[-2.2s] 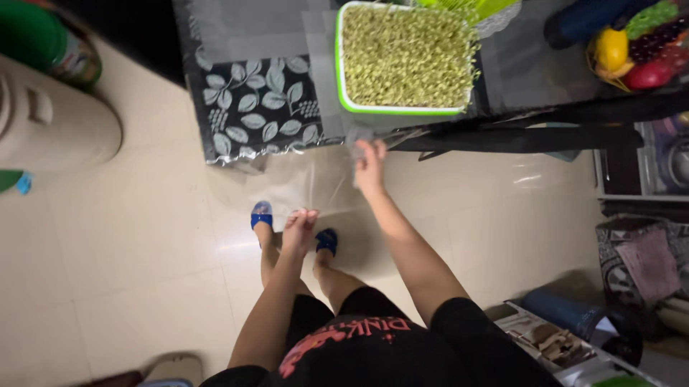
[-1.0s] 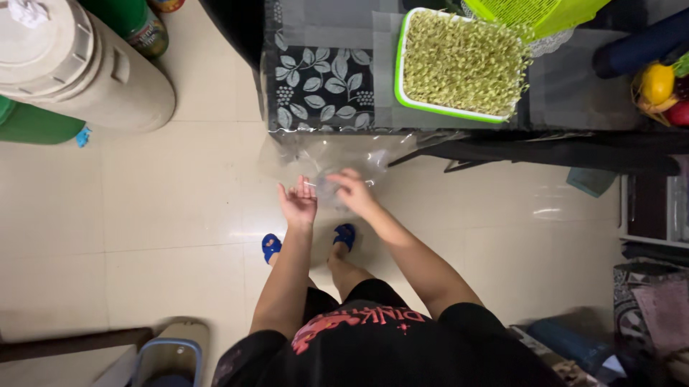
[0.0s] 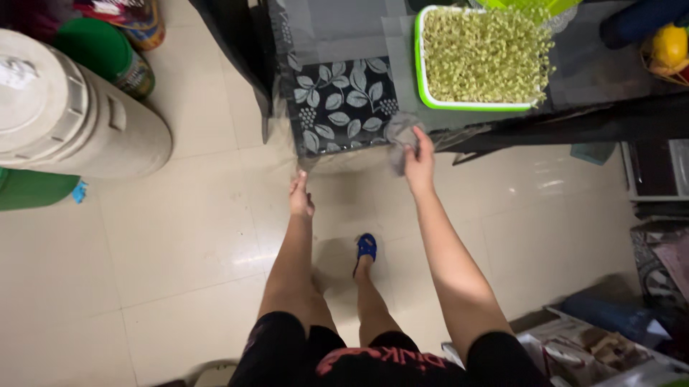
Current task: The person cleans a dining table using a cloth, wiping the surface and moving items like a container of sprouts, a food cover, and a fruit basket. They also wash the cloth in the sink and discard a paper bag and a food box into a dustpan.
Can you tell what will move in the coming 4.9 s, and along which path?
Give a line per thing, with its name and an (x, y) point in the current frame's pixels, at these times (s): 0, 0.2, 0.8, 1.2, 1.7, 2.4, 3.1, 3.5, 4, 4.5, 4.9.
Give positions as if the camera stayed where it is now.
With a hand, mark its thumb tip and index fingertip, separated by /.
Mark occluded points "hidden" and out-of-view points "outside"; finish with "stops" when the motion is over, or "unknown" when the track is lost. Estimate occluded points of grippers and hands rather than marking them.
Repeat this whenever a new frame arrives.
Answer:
gray cloth: (401, 138) (388, 136) (392, 188) (374, 118) (285, 155) (285, 141) (309, 25) outside outside outside outside
left hand: (305, 171)/(300, 171) (307, 197)/(306, 198) (311, 225)/(318, 224) (287, 220)/(284, 209) (278, 177)/(270, 170) (271, 152)/(264, 150) (269, 78)/(265, 70) (275, 36)/(263, 23) outside outside outside
right hand: (408, 146)/(416, 128) (386, 152)/(397, 130) (390, 178)/(402, 160) (370, 129)/(385, 104) (286, 168)/(291, 161) (299, 158)/(290, 150) (299, 69)/(299, 47) (273, 25)/(264, 3) outside outside outside

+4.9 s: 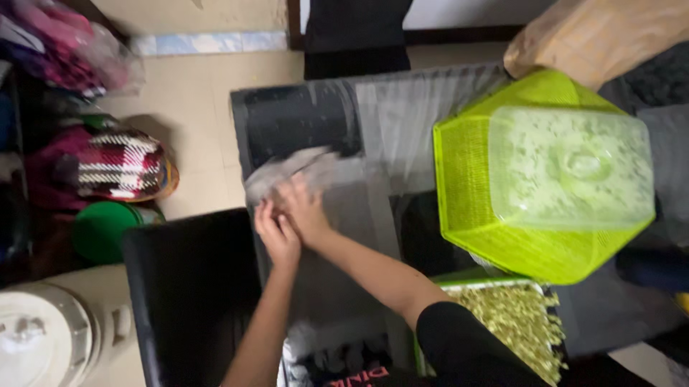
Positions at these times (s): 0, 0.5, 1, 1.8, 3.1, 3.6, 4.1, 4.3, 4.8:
gray cloth: (291, 178) (405, 171) (376, 254) (388, 293) outside outside outside (350, 376) (334, 342)
green and white tray of sprouts: (506, 328) (506, 328) (506, 328) (506, 328) (464, 331) (423, 321) (379, 279) (369, 251) (357, 211)
left hand: (283, 217)/(270, 202) (311, 266)/(302, 249) (287, 321)/(280, 303) outside/(259, 383) (395, 323)/(394, 314) (349, 293)/(351, 282) (312, 278)/(308, 263) (327, 289)/(325, 274) (323, 268)/(308, 246)
right hand: (280, 213)/(274, 191) (378, 178)/(395, 160) (352, 253)/(364, 237) (357, 277)/(373, 258) (498, 384)/(528, 368) outside/(465, 371) (387, 364)/(385, 341) (362, 339)/(361, 317) (325, 296)/(321, 278)

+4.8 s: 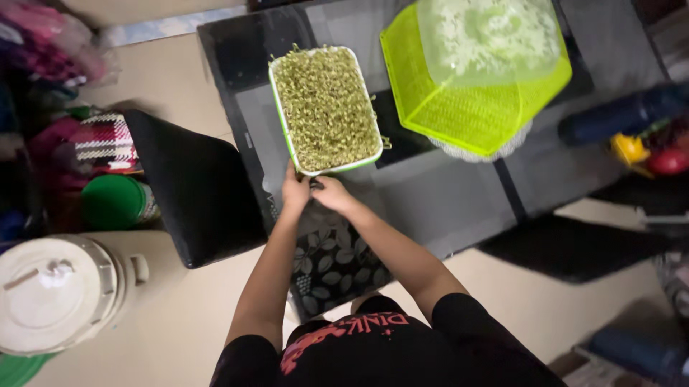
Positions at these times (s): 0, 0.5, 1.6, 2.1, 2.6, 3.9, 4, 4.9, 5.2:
gray cloth: (321, 210) (406, 166) (452, 223) (351, 237) (480, 178) (479, 144) stops
clear plastic lid: (491, 32) (491, 32) (491, 32) (491, 32) (491, 32) (368, 36) (329, 62) (331, 107) (331, 109)
left hand: (308, 177)/(291, 159) (314, 191)/(299, 179) (316, 257)/(310, 244) (329, 232)/(322, 220) (411, 196)/(408, 183) (353, 139)/(339, 133) (320, 164)/(302, 162) (310, 176)/(299, 172) (316, 175)/(299, 171)
right hand: (311, 191)/(306, 178) (389, 190)/(391, 166) (427, 216)/(437, 200) (328, 262)/(326, 236) (419, 189)/(425, 176) (418, 84)/(415, 70) (387, 92)/(380, 79) (382, 115)/(377, 104) (386, 121)/(380, 113)

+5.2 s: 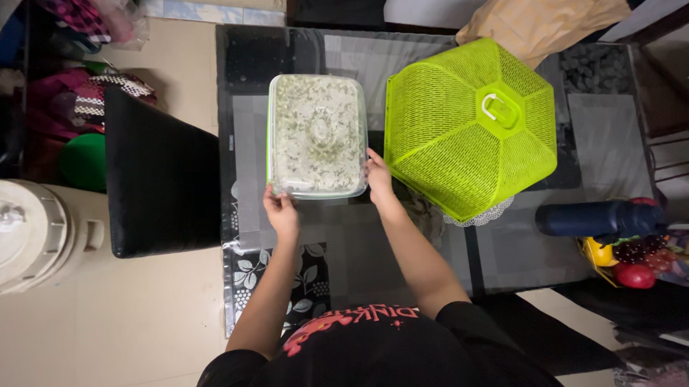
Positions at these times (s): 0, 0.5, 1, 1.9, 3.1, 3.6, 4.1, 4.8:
gray cloth: (424, 218) (424, 218) (411, 219) (446, 247) (410, 203) (435, 220) (475, 226) (515, 211)
clear plastic lid: (318, 134) (313, 133) (302, 134) stops
lime green mesh food cover: (472, 127) (472, 127) (472, 127) (469, 110) (472, 81) (470, 78) (479, 108) (464, 139)
left hand: (285, 193)/(271, 185) (277, 198)/(260, 185) (364, 191)/(367, 179) (408, 165)/(418, 173) (397, 113)/(415, 117) (400, 103)/(418, 107) (398, 145)/(413, 147) (418, 207)/(395, 181)
right hand: (369, 160)/(366, 150) (366, 157)/(367, 147) (396, 227)/(400, 203) (522, 190)/(499, 190) (391, 218)/(398, 198) (439, 231)/(438, 215) (468, 238)/(476, 219) (495, 219)/(518, 204)

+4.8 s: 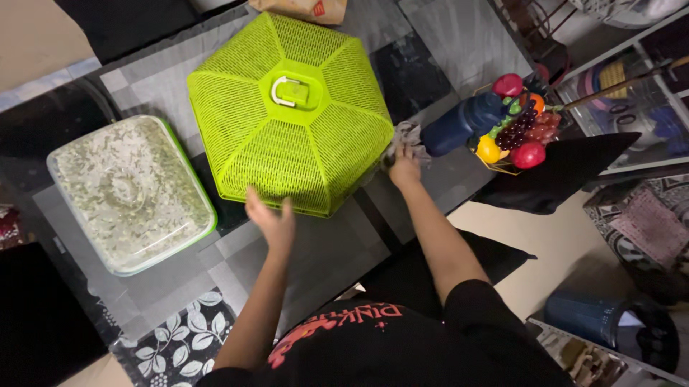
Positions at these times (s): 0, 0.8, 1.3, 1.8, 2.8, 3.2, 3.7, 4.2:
gray cloth: (406, 145) (391, 170) (408, 185) (407, 198) (407, 198) (407, 198) (407, 198) hidden
wire basket of colorful fruit: (518, 127) (518, 127) (518, 127) (514, 126) (377, 67) (321, 76) (328, 80) (328, 80)
dark blue water bottle: (463, 123) (463, 123) (463, 123) (462, 115) (390, 193) (376, 216) (358, 268) outside
left hand: (289, 203)/(249, 192) (350, 201)/(344, 182) (450, 168)/(441, 142) (454, 139)/(439, 111) (351, 192)/(357, 189) (334, 224)/(341, 217) (327, 290)/(326, 286) outside
right hand: (386, 166)/(400, 140) (400, 189)/(391, 169) (420, 183)/(424, 170) (473, 161)/(471, 147) (404, 123)/(388, 109) (347, 124)/(331, 119) (388, 237)/(344, 229) outside

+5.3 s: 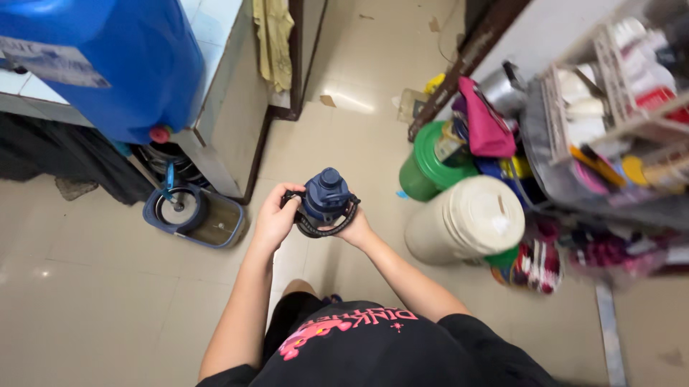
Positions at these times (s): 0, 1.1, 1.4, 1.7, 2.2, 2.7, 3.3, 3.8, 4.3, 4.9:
dark blue water bottle: (326, 199) outside outside outside outside outside hidden hidden hidden hidden
left hand: (298, 197)/(302, 192) outside outside (221, 1)/(209, 7) (273, 11)/(280, 15) (347, 108)/(349, 107) (408, 335)/(411, 332) outside outside outside
right hand: (319, 227)/(330, 196) (233, 8)/outside outside outside (279, 29)/(280, 22) (397, 115)/(402, 114) (405, 368)/(418, 366) outside outside outside

